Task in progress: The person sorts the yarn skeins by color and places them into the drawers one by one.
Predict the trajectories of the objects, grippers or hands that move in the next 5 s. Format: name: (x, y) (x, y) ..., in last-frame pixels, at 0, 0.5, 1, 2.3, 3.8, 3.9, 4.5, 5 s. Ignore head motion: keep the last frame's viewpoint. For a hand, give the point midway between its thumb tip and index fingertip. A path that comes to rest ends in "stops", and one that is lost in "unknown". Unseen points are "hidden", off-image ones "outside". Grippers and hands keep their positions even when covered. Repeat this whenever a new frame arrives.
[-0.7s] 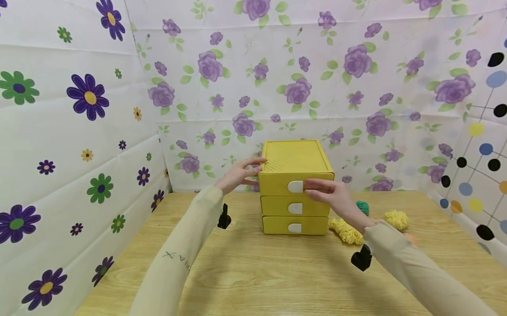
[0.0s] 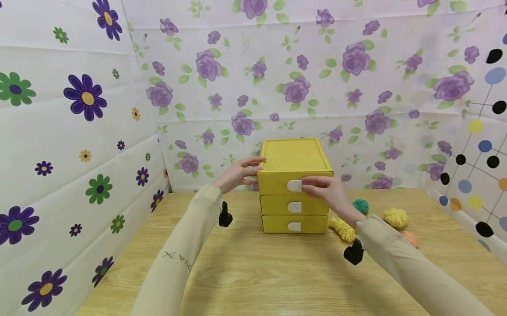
yellow drawer with white handle: (295, 183) (295, 186) (296, 190) (298, 201) stops
right hand: (299, 183) (299, 183) (301, 187) (303, 197) (340, 190) (345, 189) (362, 193) (374, 210)

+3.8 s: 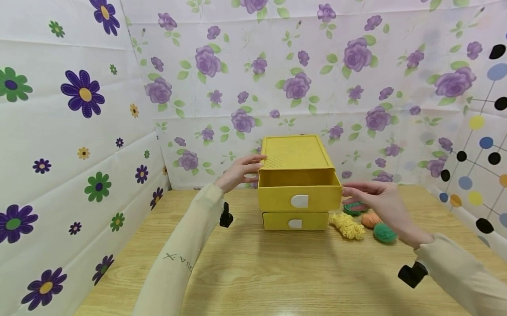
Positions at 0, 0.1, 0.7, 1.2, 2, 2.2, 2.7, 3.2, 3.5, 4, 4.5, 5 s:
round green yarn ball: (385, 233) (385, 233) (385, 233) (385, 233) (385, 233) (384, 232) (384, 234) (381, 227) (380, 219) (379, 201) (372, 186) (361, 172)
right hand: (341, 187) (346, 187) (363, 190) (375, 207) (376, 225) (376, 229) (374, 230) (373, 224) (373, 215) (372, 197) (367, 183) (357, 168)

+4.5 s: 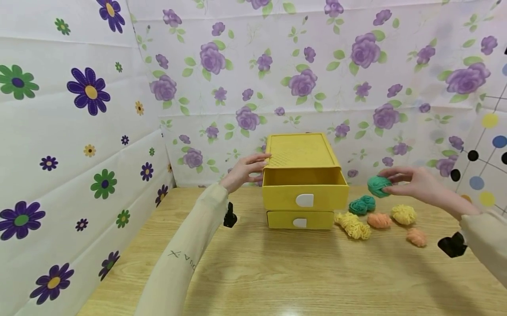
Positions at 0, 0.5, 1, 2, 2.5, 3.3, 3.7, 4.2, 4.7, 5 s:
round green yarn ball: (379, 186) (368, 172) (348, 162) (297, 160) (285, 164) (288, 184) stops
right hand: (374, 182) (365, 167) (343, 157) (293, 157) (281, 162) (285, 159) (298, 152) (319, 146) (342, 146) (350, 155)

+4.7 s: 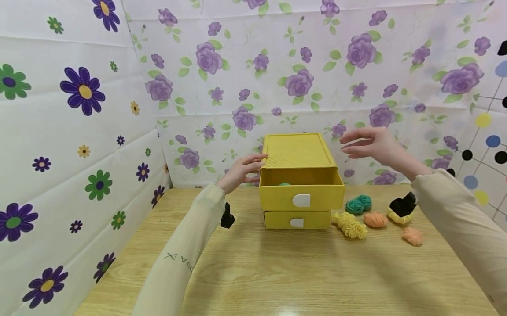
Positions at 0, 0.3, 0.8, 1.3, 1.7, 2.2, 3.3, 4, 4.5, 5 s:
long dark green yarn skein: (358, 205) (358, 205) (358, 205) (358, 205) (358, 205) (358, 205) (358, 204) (358, 204) (360, 195) (361, 192)
right hand: (338, 146) (346, 155) (352, 170) (356, 185) (359, 189) (358, 194) (355, 200) (361, 200) (365, 193) (366, 189)

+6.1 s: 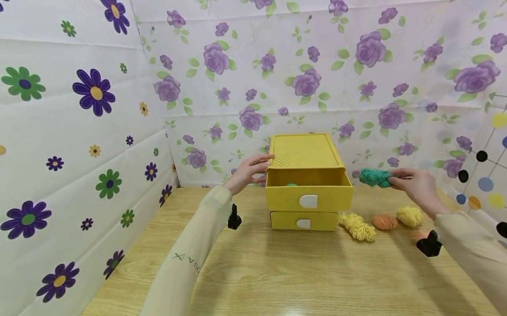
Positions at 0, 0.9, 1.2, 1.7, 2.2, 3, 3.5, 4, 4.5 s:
long dark green yarn skein: (375, 178) (370, 164) (365, 160) (353, 156) (333, 162) (318, 179) stops
right hand: (382, 176) (379, 161) (374, 157) (362, 153) (343, 159) (332, 164) (328, 171) (318, 188) (314, 198)

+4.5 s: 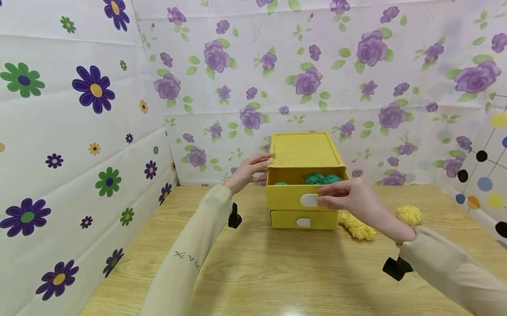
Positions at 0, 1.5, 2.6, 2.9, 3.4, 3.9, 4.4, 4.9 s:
yellow drawer with white handle: (309, 198) (307, 186) (306, 179) stops
yellow drawer with white handle: hidden (304, 202) (304, 202) (304, 202) (304, 201) (304, 202) (305, 209) (306, 217)
right hand: (315, 197) (309, 186) (312, 188) (311, 194) (307, 201) (306, 202) (307, 208) (309, 216)

